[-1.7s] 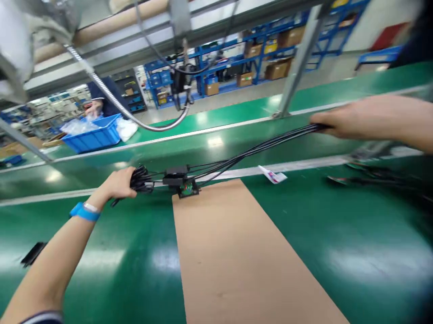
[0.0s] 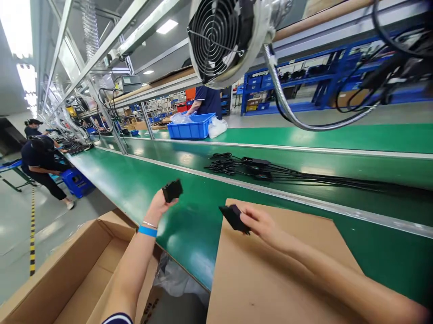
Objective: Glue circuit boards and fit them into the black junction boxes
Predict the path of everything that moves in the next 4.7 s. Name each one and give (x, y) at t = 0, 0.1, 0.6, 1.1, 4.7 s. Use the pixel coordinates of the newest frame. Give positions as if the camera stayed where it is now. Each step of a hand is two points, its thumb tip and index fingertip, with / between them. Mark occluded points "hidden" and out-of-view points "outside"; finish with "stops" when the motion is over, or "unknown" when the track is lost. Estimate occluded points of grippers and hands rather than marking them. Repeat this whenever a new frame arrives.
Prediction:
black junction box shell: (234, 219) (256, 236) (367, 290) (377, 304) hidden
pair of black junction box shells: (173, 191) (194, 193) (339, 222) (337, 251) hidden
empty cardboard box: (85, 274) (85, 274) (85, 274) (85, 274) (68, 271)
left hand: (172, 185)/(174, 186) (190, 187)/(193, 191) (334, 217)/(328, 213) (311, 235)/(322, 225) outside
right hand: (238, 216)/(242, 226) (260, 246)/(264, 252) (339, 290)/(336, 293) (334, 312)/(322, 257) (176, 291)/(170, 269)

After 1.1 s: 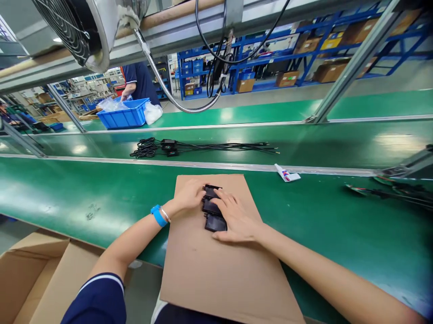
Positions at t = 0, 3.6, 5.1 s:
empty cardboard box: (44, 283) outside outside
left hand: (205, 193)/(211, 184) outside outside
right hand: (216, 236)/(211, 205) (115, 284)/(110, 267) (108, 273)/(96, 289)

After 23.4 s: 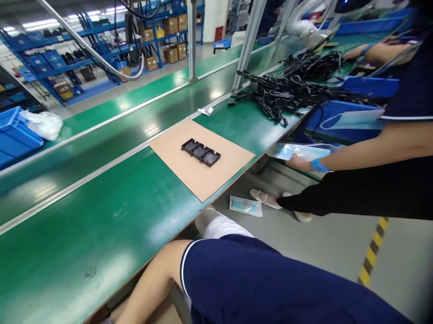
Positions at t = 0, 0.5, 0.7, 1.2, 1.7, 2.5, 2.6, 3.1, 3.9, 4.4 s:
white foam wrapper: hidden hidden hidden outside (143, 205) (139, 160) (134, 146) (156, 179) (162, 164) (150, 138)
white foam wrapper: hidden hidden hidden outside (119, 205) (124, 199) (128, 194) (107, 177) (112, 164) (99, 168)
white foam wrapper: hidden hidden hidden hidden (54, 241) (76, 227) (76, 227) (76, 227) (76, 227) (98, 209)

